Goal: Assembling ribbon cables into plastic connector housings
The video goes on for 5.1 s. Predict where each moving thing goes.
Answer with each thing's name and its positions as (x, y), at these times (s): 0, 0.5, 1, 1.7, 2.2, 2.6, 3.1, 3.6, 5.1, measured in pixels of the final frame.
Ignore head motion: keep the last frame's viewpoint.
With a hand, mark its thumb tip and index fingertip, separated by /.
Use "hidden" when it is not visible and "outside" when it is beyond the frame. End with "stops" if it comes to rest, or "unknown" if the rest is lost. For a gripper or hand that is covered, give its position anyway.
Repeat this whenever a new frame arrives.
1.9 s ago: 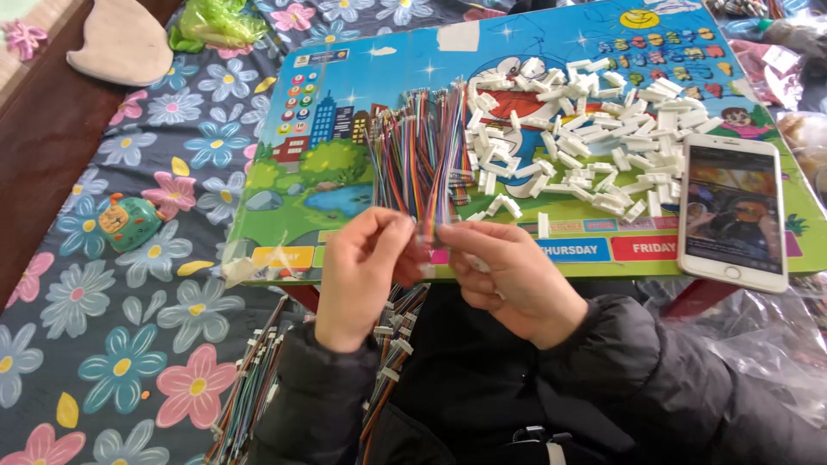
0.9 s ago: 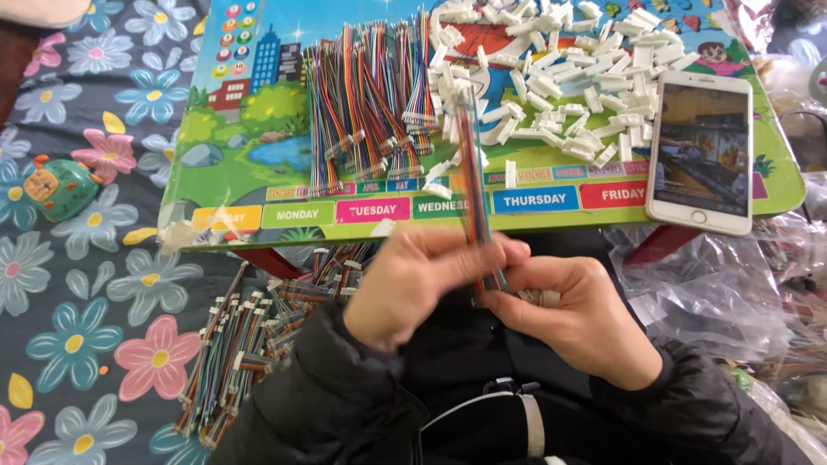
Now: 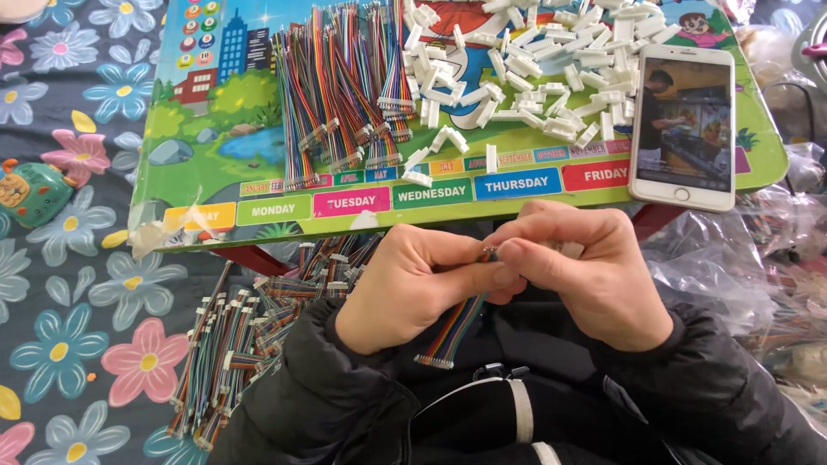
rainbow ribbon cable: (460, 314) (462, 317) (466, 318) (462, 316) (475, 307) (439, 335) (433, 334) (436, 333) (430, 329)
white plastic connector housing: hidden hidden hidden hidden (492, 280) (493, 297) (496, 300) (491, 307) (482, 304)
handful of white connector housings: (566, 248) (566, 248) (567, 252) (542, 297) (531, 306) (540, 295) (544, 299) (533, 298) (533, 304)
left hand: (504, 279)/(514, 280) (502, 279)/(515, 268) (504, 284)/(516, 268) (491, 308)/(501, 309) (497, 311)/(501, 316) (485, 326)/(487, 333) (480, 324)/(478, 334) (472, 329)/(473, 338) (459, 309)/(462, 329)
right hand: (511, 250)/(498, 250) (506, 244)/(489, 249) (510, 238)/(486, 255) (517, 267)/(494, 262) (494, 284)/(472, 254) (506, 307)/(497, 298) (507, 311)/(498, 302) (507, 320)/(497, 309) (491, 313)/(483, 310)

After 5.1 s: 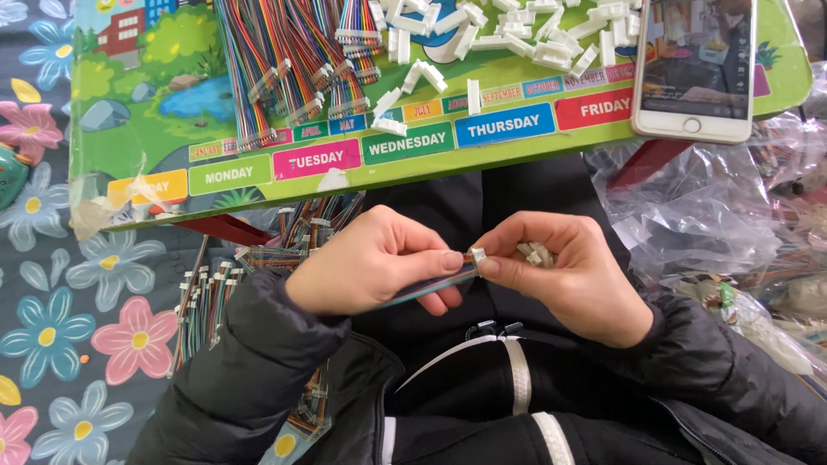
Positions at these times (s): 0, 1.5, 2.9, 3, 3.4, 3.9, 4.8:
rainbow ribbon cable: (421, 289) (434, 255) hidden hidden hidden hidden hidden
rainbow ribbon cable: hidden hidden hidden hidden outside (232, 24) (396, 137)
handful of white connector housings: (535, 254) (524, 245) (530, 236) (527, 242) (523, 247) (521, 242) (516, 230)
left hand: (451, 266)/(456, 287) (453, 264)/(439, 272) (227, 167)/(216, 161) (232, 97)/(198, 44) (154, 39)/outside (121, 81)/(108, 64) (438, 182)/(468, 176)
right hand: (489, 267)/(479, 263) (487, 251)/(480, 242) (501, 196)/(479, 210) (498, 205)/(474, 219) (491, 211)/(469, 220) (464, 203)/(419, 204) (471, 239)/(472, 256)

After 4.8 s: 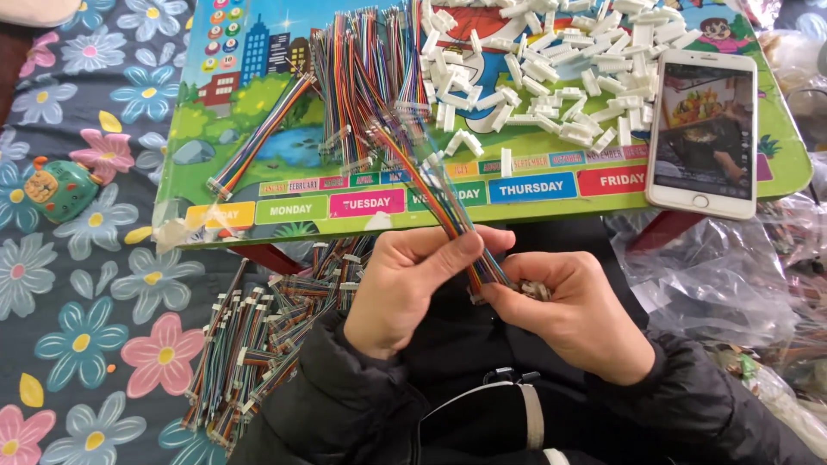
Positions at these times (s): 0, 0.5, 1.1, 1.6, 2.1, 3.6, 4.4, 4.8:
rainbow ribbon cable: (437, 201) (459, 268) (481, 327) (457, 296) (439, 339) (432, 345) (447, 332) (431, 337)
handful of white connector housings: (534, 291) (548, 327) (551, 301) (554, 278) (543, 328) (549, 306) (539, 303) (535, 307)
left hand: (472, 244)/(498, 240) (441, 219)/(469, 209) (508, 291)/(529, 267) (487, 255)/(499, 244) (490, 319)/(494, 323) (481, 333)/(479, 343) (478, 334)/(475, 346) (474, 324)/(471, 337)
right hand: (493, 295)/(492, 310) (504, 345)/(488, 349) (520, 243)/(488, 260) (547, 216)/(514, 214) (505, 291)/(484, 265) (518, 320)/(506, 312) (508, 319)/(501, 308) (496, 315)/(493, 306)

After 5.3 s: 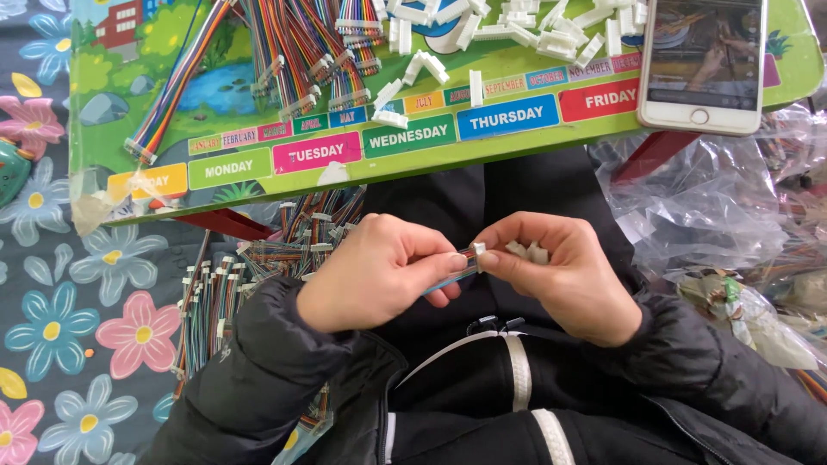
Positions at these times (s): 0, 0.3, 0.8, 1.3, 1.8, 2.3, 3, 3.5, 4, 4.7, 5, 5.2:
rainbow ribbon cable: (437, 283) (435, 287) (446, 260) (445, 267) (429, 285) (436, 284) (424, 297) (436, 262) (442, 256) hidden hidden hidden
rainbow ribbon cable: (178, 79) (178, 79) (178, 79) (178, 79) (178, 79) (178, 79) (178, 79) (178, 79) (178, 79) (155, 58) (183, 65) (190, 112)
handful of white connector housings: (527, 252) (522, 253) (532, 249) (520, 255) (524, 254) (524, 251) (524, 253) (527, 245) (520, 243) (543, 241) (551, 249) hidden
left hand: (454, 267)/(461, 293) (454, 269)/(462, 295) (454, 270)/(458, 288) (456, 268)/(458, 296) (456, 257)/(448, 272) (454, 258)/(450, 273) (450, 262)/(440, 277) (454, 269)/(447, 281) (460, 263)/(456, 276) (143, 120)/(105, 95) (128, 111)/(131, 128) (187, 187)/(152, 166)
right hand: (482, 261)/(483, 251) (483, 262)/(481, 255) (494, 257)/(492, 250) (477, 261)/(478, 256) (483, 265)/(481, 258) (482, 261)/(480, 257) (486, 271)/(482, 264) (489, 256)/(486, 245) (481, 248)/(476, 240) (517, 200)/(488, 204) (519, 203)/(489, 209) (514, 214)/(489, 223)

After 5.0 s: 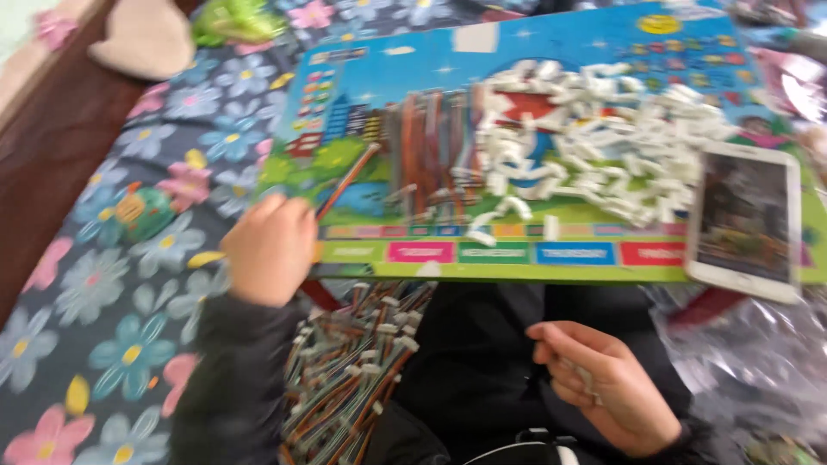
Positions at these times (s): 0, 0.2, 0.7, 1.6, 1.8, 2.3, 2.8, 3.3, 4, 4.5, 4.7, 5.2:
rainbow ribbon cable: (339, 191) (338, 218) (298, 207) (498, 249) (550, 261) (601, 258) (576, 249) (578, 280) (575, 285) (581, 282) (581, 285) (550, 296)
handful of white connector housings: (584, 380) hidden hidden hidden hidden hidden hidden hidden (646, 403) (632, 392) (631, 392) (623, 394)
left hand: (305, 214)/(301, 224) (319, 268)/(301, 249) (254, 241)/(243, 229) (463, 288)/(470, 291) (531, 311)/(532, 306) (586, 358)/(587, 324) (584, 355)/(575, 277) (598, 362)/(617, 360) (604, 361)/(621, 364) (603, 355)/(624, 351) (603, 356)/(626, 351) (567, 316)/(587, 317)
right hand: (559, 334)/(533, 334) (554, 342)/(532, 346) (549, 358)/(529, 361) outside/(805, 244) outside/(795, 265) (670, 373)/(642, 338) (603, 352)/(575, 349) (805, 304)/(762, 270) (600, 397)/(579, 386) (592, 378)/(586, 393) (591, 382)/(576, 372) (586, 391)/(605, 418)

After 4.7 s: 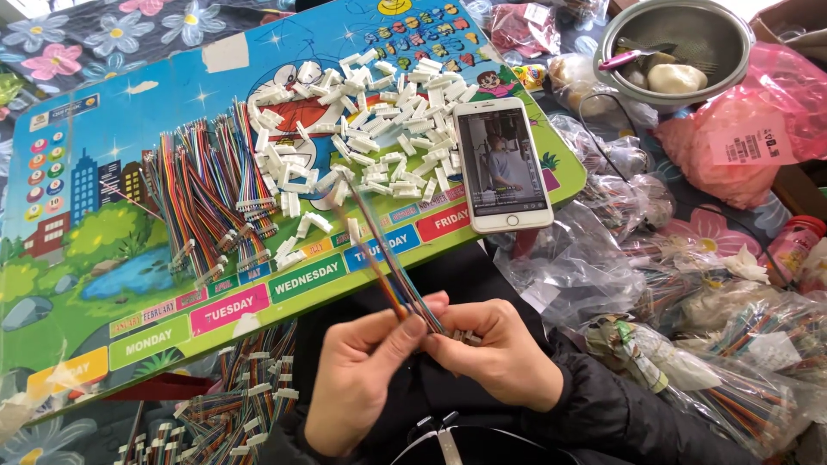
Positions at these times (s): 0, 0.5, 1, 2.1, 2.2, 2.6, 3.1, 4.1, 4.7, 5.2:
rainbow ribbon cable: (384, 258) (354, 285) (353, 320) (392, 371) (392, 370) (397, 356) (398, 372) (399, 373) (402, 323) (404, 321)
handful of white connector housings: (465, 337) (458, 344) (451, 362) (453, 300) (453, 294) (461, 305) hidden hidden hidden hidden
left hand: (419, 326)/(441, 307) (374, 301)/(398, 290) (309, 280)/(333, 270) (410, 327)/(426, 333) (411, 332)/(425, 341) (412, 327)/(423, 343) (409, 330)/(424, 336) (409, 328)/(422, 335) (410, 316)/(422, 301) (413, 328)/(429, 321)
right hand: (430, 346)/(416, 343) (426, 359)/(450, 376) (424, 378)/(424, 386) (416, 305)/(406, 309) (413, 309)/(393, 303) (414, 316)/(398, 315) (403, 303)/(391, 314) (394, 316)/(382, 312) (414, 293)/(401, 292) (415, 300)/(394, 307)

